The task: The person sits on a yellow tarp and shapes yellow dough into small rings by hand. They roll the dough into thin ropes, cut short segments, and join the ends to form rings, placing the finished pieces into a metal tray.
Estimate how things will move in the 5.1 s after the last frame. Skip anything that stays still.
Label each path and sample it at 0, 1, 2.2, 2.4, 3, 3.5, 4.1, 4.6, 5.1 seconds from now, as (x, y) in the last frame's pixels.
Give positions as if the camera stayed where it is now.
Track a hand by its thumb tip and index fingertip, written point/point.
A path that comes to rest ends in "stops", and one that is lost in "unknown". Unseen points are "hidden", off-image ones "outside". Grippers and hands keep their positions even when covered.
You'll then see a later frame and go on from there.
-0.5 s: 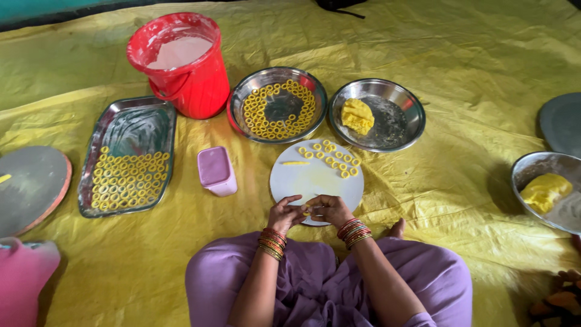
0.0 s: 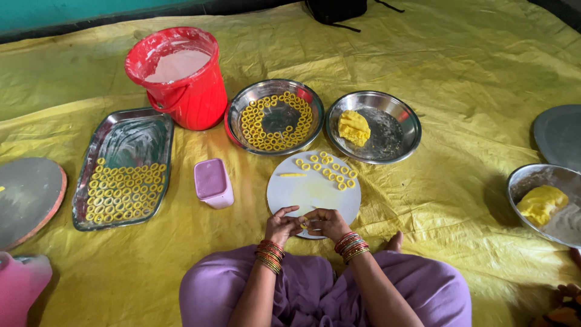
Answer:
small yellow dough ring: (304, 225) (300, 124) (292, 124) hidden hidden hidden hidden hidden hidden
left hand: (301, 218)/(298, 208) (297, 193)/(294, 189) (296, 193)/(294, 188) (295, 193)/(294, 188) (295, 193)/(294, 187) (295, 193)/(293, 187) (298, 198)/(298, 196) (312, 209)/(311, 200) (320, 202)/(321, 204)
right hand: (310, 222)/(306, 218) (301, 125)/(301, 122) (301, 132)/(294, 128) (302, 132)/(295, 123) (301, 132)/(293, 127) (297, 128)/(291, 127) (314, 192)/(315, 182) (347, 193)/(318, 200) (359, 200)/(327, 198)

